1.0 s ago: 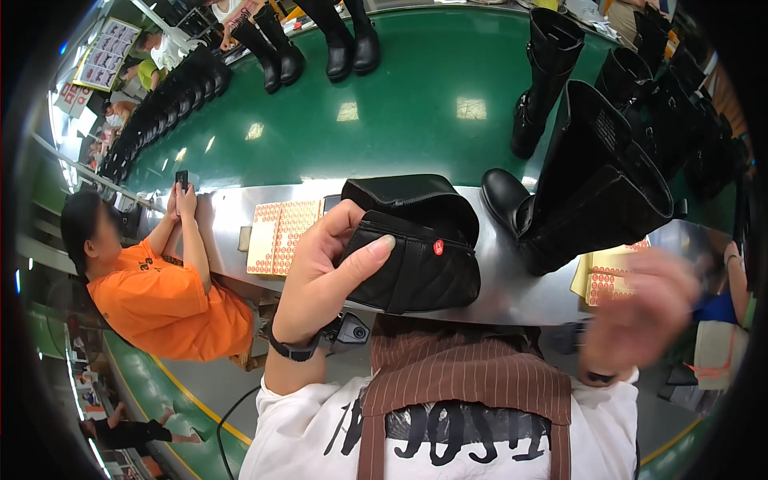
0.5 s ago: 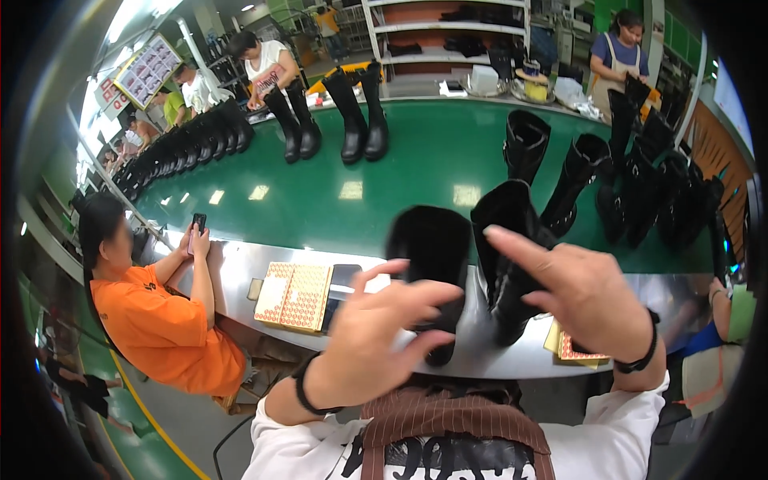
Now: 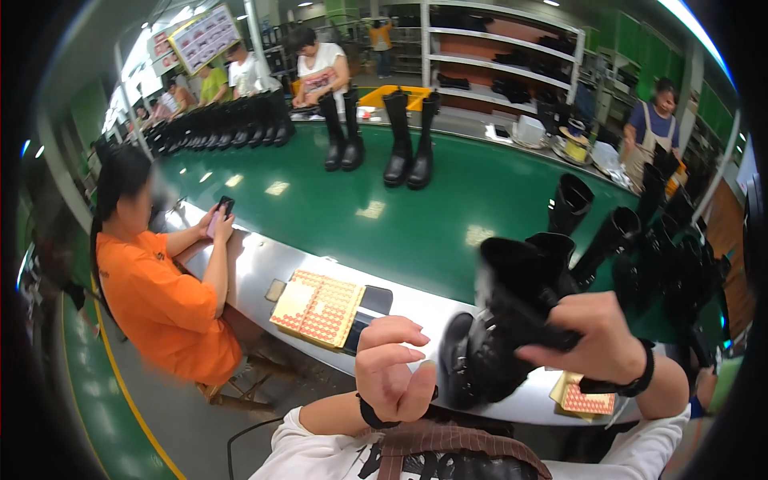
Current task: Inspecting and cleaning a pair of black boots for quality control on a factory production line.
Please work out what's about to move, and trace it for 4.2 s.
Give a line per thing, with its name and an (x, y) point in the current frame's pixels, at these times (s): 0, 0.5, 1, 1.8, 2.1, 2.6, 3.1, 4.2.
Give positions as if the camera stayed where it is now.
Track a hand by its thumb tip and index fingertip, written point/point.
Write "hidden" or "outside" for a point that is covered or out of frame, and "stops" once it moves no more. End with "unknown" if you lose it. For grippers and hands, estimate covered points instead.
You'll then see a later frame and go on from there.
black tall boot: (498, 330) (509, 155) (513, 173) (503, 163) stops
black tall boot: (546, 282) (533, 140) (534, 170) (524, 160) stops
black tall zippered boot: (568, 208) (568, 208) (568, 208) (568, 208) (568, 208) (555, 249) (509, 313) (454, 330)
black tall zippered boot: (604, 246) (604, 246) (604, 246) (604, 246) (604, 246) (580, 276) (553, 305) (582, 322)
left hand: (433, 371)/(410, 351) (465, 298)/(459, 303) (453, 312)/(456, 319) (438, 309)/(437, 313) (445, 307)/(444, 313) (475, 303)/(468, 296) (485, 349)/(475, 298) (415, 420)/(447, 399)
right hand: (530, 353)/(558, 335) (552, 99)/(556, 84) (520, 152)/(524, 123) (615, 209)/(624, 183) (568, 230)/(576, 197) (575, 212)/(590, 207) (561, 308)/(574, 272) (471, 300)/(465, 291)

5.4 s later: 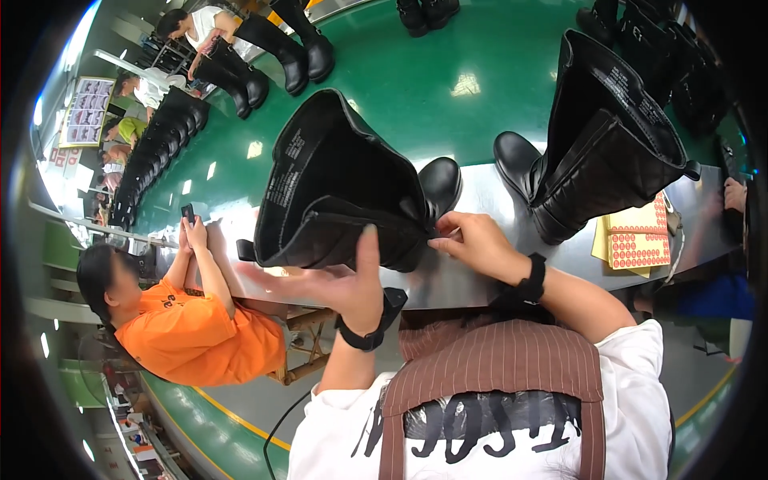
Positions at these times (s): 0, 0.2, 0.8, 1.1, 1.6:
black tall zippered boot: (354, 198) (354, 198) (368, 195) (357, 196) (375, 189)
left hand: (364, 227)/(261, 252) (420, 258)/(394, 233) (426, 251)/(408, 227) (429, 243)/(389, 227) (554, 178)/(532, 120)
right hand: (435, 244)/(444, 235) (430, 243)/(444, 250) (411, 220)/(420, 257) (542, 279)/(543, 264) (639, 260)/(647, 237)

